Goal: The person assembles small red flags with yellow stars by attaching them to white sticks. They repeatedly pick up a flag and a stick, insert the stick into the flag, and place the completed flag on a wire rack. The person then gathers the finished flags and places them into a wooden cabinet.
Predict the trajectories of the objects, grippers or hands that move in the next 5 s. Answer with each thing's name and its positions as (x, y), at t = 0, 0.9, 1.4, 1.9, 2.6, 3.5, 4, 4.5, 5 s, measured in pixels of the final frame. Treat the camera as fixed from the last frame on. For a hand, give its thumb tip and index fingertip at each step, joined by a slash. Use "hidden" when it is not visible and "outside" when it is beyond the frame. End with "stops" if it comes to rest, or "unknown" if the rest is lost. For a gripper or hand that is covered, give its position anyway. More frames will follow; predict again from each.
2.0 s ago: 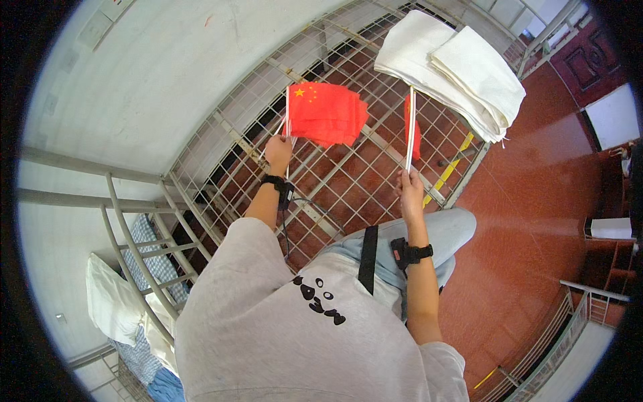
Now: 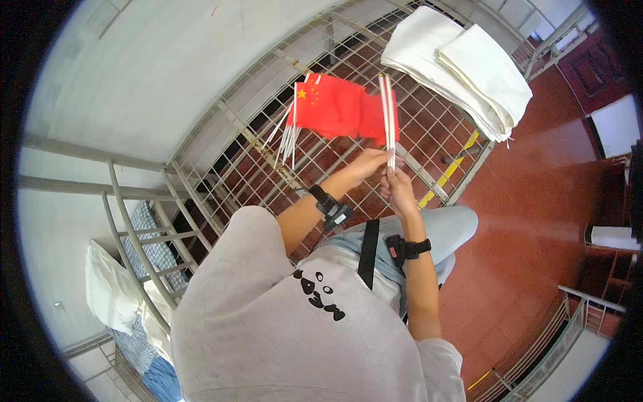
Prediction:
bunch of red flags on white sticks: (390, 121) (428, 130) (417, 127) (416, 127) (420, 127) (415, 126) (420, 127) (412, 132) (426, 129)
small red flag on white stick: (309, 109) (308, 109) (387, 108) (411, 125) hidden hidden hidden hidden hidden
small red flag on white stick: hidden hidden hidden hidden (308, 107) (383, 111) (401, 130) hidden hidden
left hand: (388, 149)/(392, 161) (301, 140)/(294, 143) (374, 147)/(371, 142) (397, 164)/(398, 165) (287, 141)/(280, 139) (383, 147)/(378, 146) (401, 152)/(402, 151) (406, 157)/(402, 155) (301, 130)/(294, 127)
right hand: (391, 167)/(385, 173) (411, 166)/(404, 170) (403, 164)/(394, 168) (399, 167)/(389, 167) (409, 168)/(401, 172) (399, 167)/(391, 169) (401, 169)/(396, 169) (397, 171)/(390, 174) (413, 171)/(407, 173)

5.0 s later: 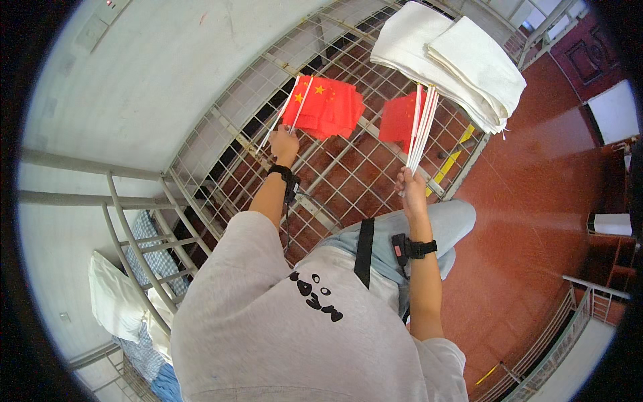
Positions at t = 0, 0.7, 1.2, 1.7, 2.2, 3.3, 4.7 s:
bunch of red flags on white sticks: (417, 125) (418, 127) (409, 121) (397, 120) (421, 127) (421, 128) (431, 135)
small red flag on white stick: (313, 105) (347, 101) (402, 115) hidden hidden hidden hidden
small red flag on white stick: hidden hidden (304, 104) (304, 104) (305, 105) (340, 108) (404, 131)
left hand: (294, 133)/(287, 130) (341, 139)/(338, 132) (392, 157)/(391, 161) (389, 156)/(390, 161) (279, 133)/(276, 132) (336, 142)/(339, 141) (388, 161)/(387, 165)
right hand: (407, 167)/(401, 170) (400, 164)/(393, 164) (393, 167)/(387, 164) (387, 170)/(384, 169) (406, 168)/(402, 167) (402, 167)/(398, 165) (409, 169)/(406, 167)

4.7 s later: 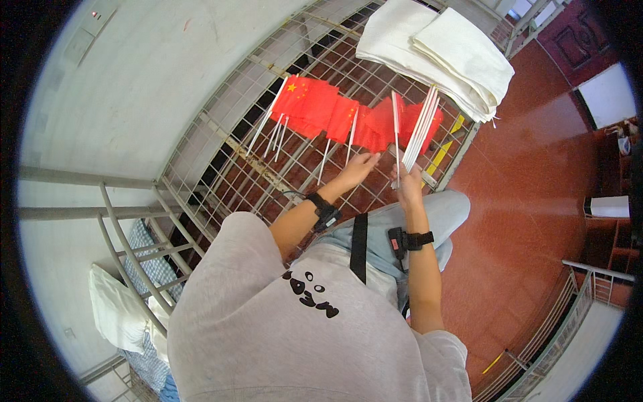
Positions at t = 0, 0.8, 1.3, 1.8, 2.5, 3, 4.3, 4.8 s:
bunch of red flags on white sticks: (420, 128) (401, 122) (432, 131) (431, 124) (412, 124) (440, 137) (403, 121) (421, 128)
small red flag on white stick: (360, 131) (360, 131) (364, 131) (376, 114) hidden hidden hidden hidden
small red flag on white stick: (340, 123) (340, 123) (340, 123) (340, 123) (342, 120) (346, 112) (391, 114) hidden
left hand: (378, 156)/(378, 160) (393, 152)/(398, 160) (352, 163)/(344, 163) (384, 141)/(379, 149) (346, 145)/(335, 144) (335, 147)/(331, 145) (390, 147)/(394, 153) (276, 127)/(271, 126)
right hand: (400, 163)/(397, 161) (386, 168)/(381, 167) (411, 163)/(408, 163) (398, 161)/(394, 162) (397, 164)/(393, 164) (414, 164)/(411, 164) (387, 166)/(384, 162) (404, 165)/(401, 166)

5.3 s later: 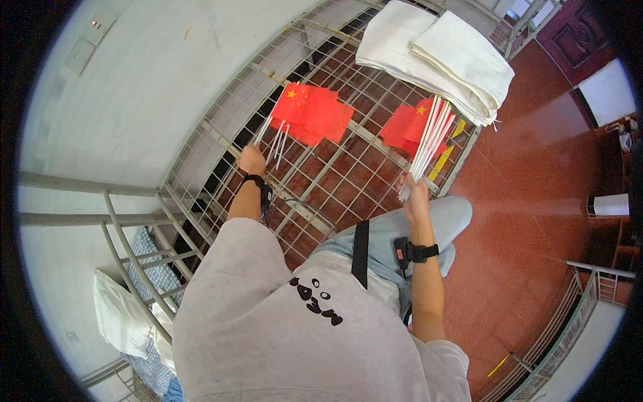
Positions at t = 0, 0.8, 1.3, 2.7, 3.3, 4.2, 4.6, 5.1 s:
bunch of red flags on white sticks: (426, 135) (420, 131) (418, 132) (420, 132) (422, 133) (406, 127) (403, 133) (426, 135)
small red flag on white stick: (289, 109) (355, 91) (390, 125) hidden hidden hidden hidden hidden
small red flag on white stick: hidden (305, 113) (305, 113) (304, 114) (306, 115) (393, 127) hidden hidden
left hand: (258, 144)/(254, 149) (346, 143)/(344, 141) (364, 163)/(363, 164) (289, 148)/(282, 147) (284, 142)/(281, 148) (392, 169)/(390, 172) (389, 171)/(391, 181) (294, 144)/(285, 142)
right hand: (409, 172)/(406, 173) (403, 169)/(399, 169) (396, 168)/(392, 169) (405, 169)/(403, 168) (406, 170)/(404, 169) (392, 169)/(389, 162) (391, 170)/(382, 164) (408, 164)/(404, 166)

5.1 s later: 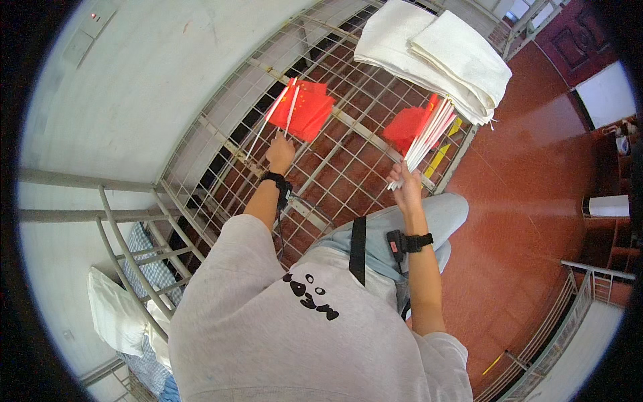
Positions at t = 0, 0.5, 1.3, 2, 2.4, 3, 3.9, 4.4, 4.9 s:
bunch of red flags on white sticks: (424, 133) (417, 131) (401, 128) (410, 126) (404, 127) (402, 128) (422, 137) (422, 138) (393, 125)
small red flag on white stick: (303, 111) (308, 108) (390, 127) (375, 109) (374, 110) (363, 113) (364, 112) (341, 114) (364, 92)
small red flag on white stick: hidden hidden hidden (378, 113) (379, 114) (363, 128) (384, 135) (359, 128) (376, 128)
left hand: (291, 140)/(282, 138) (303, 138)/(295, 139) (384, 158)/(381, 162) (380, 147)/(383, 152) (380, 147)/(385, 152) (372, 148)/(375, 150) (382, 133)/(379, 143) (352, 132)/(357, 136) (386, 131)/(378, 131)
right hand: (405, 161)/(402, 163) (399, 158)/(395, 163) (383, 167)/(379, 164) (388, 164)/(383, 162) (382, 165)/(378, 160) (384, 168)/(382, 167) (400, 171)/(399, 169) (399, 167)/(396, 169) (380, 167)/(377, 169)

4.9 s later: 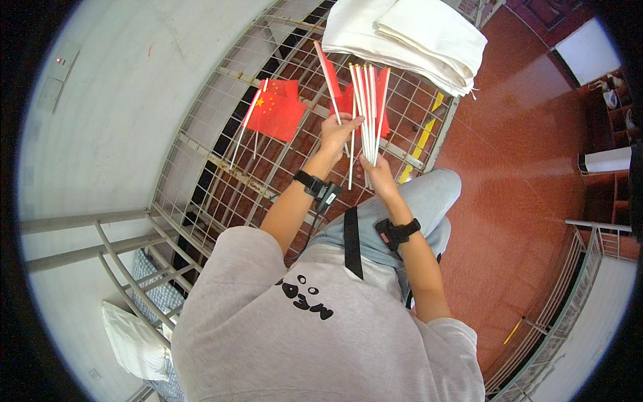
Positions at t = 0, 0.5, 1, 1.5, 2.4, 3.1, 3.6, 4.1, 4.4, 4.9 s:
bunch of red flags on white sticks: (369, 111) (366, 114) (382, 116) (384, 112) (397, 115) (387, 111) (388, 110) (441, 118) (463, 118) (509, 138)
small red flag on white stick: (331, 82) (334, 83) (364, 110) hidden hidden hidden hidden hidden hidden hidden
small red flag on white stick: (271, 113) (271, 113) (271, 113) (271, 113) (270, 112) (339, 96) hidden hidden hidden hidden
small red flag on white stick: hidden hidden hidden hidden hidden (277, 102) (277, 102) (281, 101) (283, 100) (434, 80)
left hand: (362, 118)/(355, 119) (362, 118)/(358, 122) (369, 140)/(378, 141) (377, 147)/(385, 141) (240, 145)/(238, 147) (357, 135)/(363, 138) (360, 139)/(361, 140) (277, 145)/(272, 147) (286, 137)/(282, 142) (417, 135)/(414, 141)
right hand: (362, 155)/(360, 157) (358, 156)/(355, 157) (371, 153)/(367, 148) (373, 155)/(370, 149) (388, 149)/(385, 151) (376, 150)/(370, 151) (378, 152)/(377, 154) (423, 147)/(420, 152) (452, 149)/(449, 150) (499, 171)/(494, 171)

